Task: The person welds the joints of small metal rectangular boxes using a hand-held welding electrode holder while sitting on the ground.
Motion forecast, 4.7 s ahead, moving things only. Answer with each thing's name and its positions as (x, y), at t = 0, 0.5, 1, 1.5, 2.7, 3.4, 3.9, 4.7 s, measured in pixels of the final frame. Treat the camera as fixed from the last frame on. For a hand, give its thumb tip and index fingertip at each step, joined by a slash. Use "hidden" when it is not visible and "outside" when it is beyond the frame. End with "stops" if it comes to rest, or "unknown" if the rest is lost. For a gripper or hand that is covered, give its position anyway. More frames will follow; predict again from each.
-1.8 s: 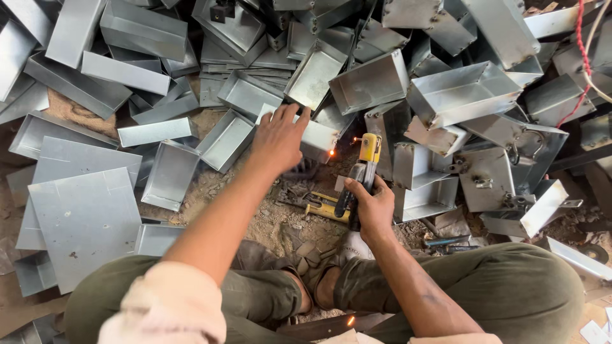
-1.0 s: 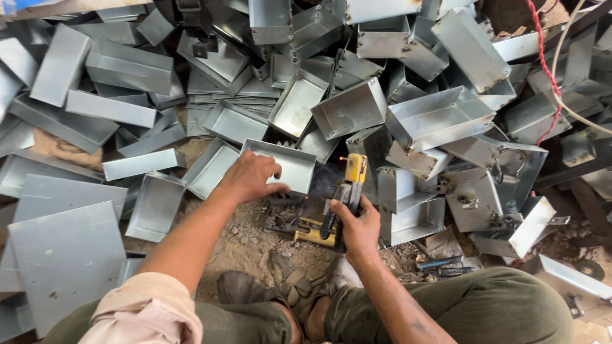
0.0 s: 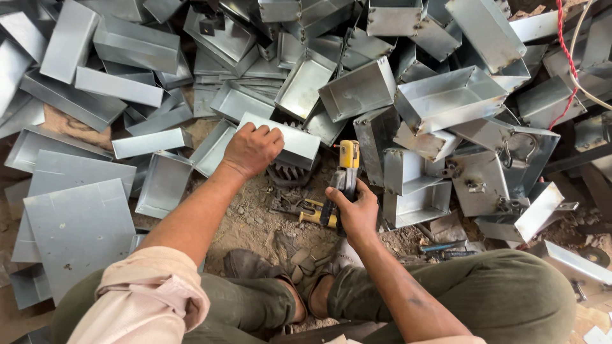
left hand: (273, 143)/(273, 145) (330, 238)/(314, 221) (328, 230)/(314, 236) (329, 234)/(314, 238) (334, 235)/(319, 232) (333, 236)/(317, 233) (332, 237)/(317, 232) (337, 236)/(322, 212)
right hand: (330, 191)/(338, 185) (326, 197)/(336, 185) (324, 201)/(332, 189) (325, 202)/(331, 188) (328, 193)/(335, 180) (328, 193)/(337, 179) (327, 194)/(336, 181) (335, 187)/(341, 173)

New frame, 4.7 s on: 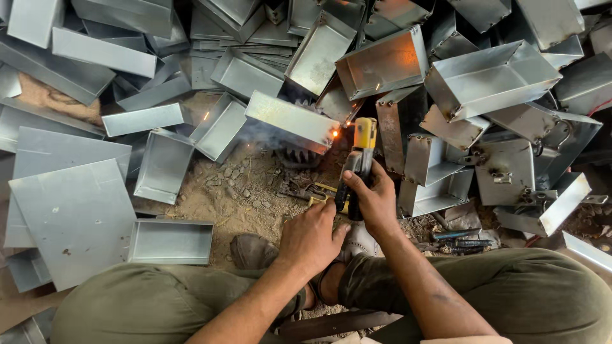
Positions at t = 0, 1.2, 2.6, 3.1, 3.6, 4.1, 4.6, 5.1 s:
small rectangular metal box: (292, 122) (292, 122) (292, 122) (292, 122) (292, 122) (292, 122) (292, 127) (285, 139)
yellow and black electrode holder: (359, 162) (356, 164) (357, 163) (355, 163) (369, 157) (365, 162) (377, 170) (370, 169)
left hand: (348, 227)/(332, 200) (348, 231)/(331, 213) (348, 231)/(330, 213) (348, 232)/(330, 215) (350, 226)/(339, 205) (299, 153)/(282, 142) (271, 108)/(276, 110) (307, 122)/(309, 120)
right hand: (347, 173)/(353, 157) (345, 177)/(347, 164) (345, 175)/(356, 154) (345, 176)/(352, 158) (361, 169)/(363, 155) (355, 170)/(359, 161) (362, 178)/(370, 168) (356, 176)/(365, 165)

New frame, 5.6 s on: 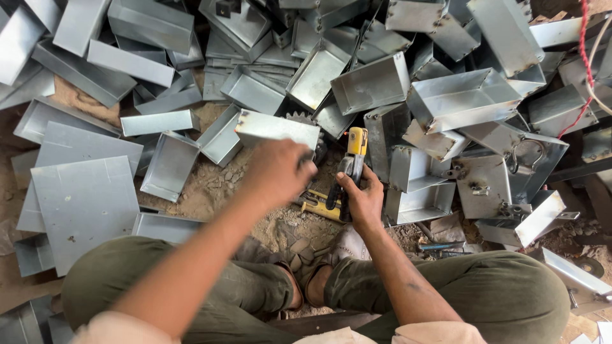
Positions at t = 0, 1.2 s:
yellow and black electrode holder: (351, 167) (293, 215)
left hand: (314, 171)/(304, 151) (337, 260)/(335, 257)
right hand: (340, 177)/(350, 165) (301, 235)/(304, 221)

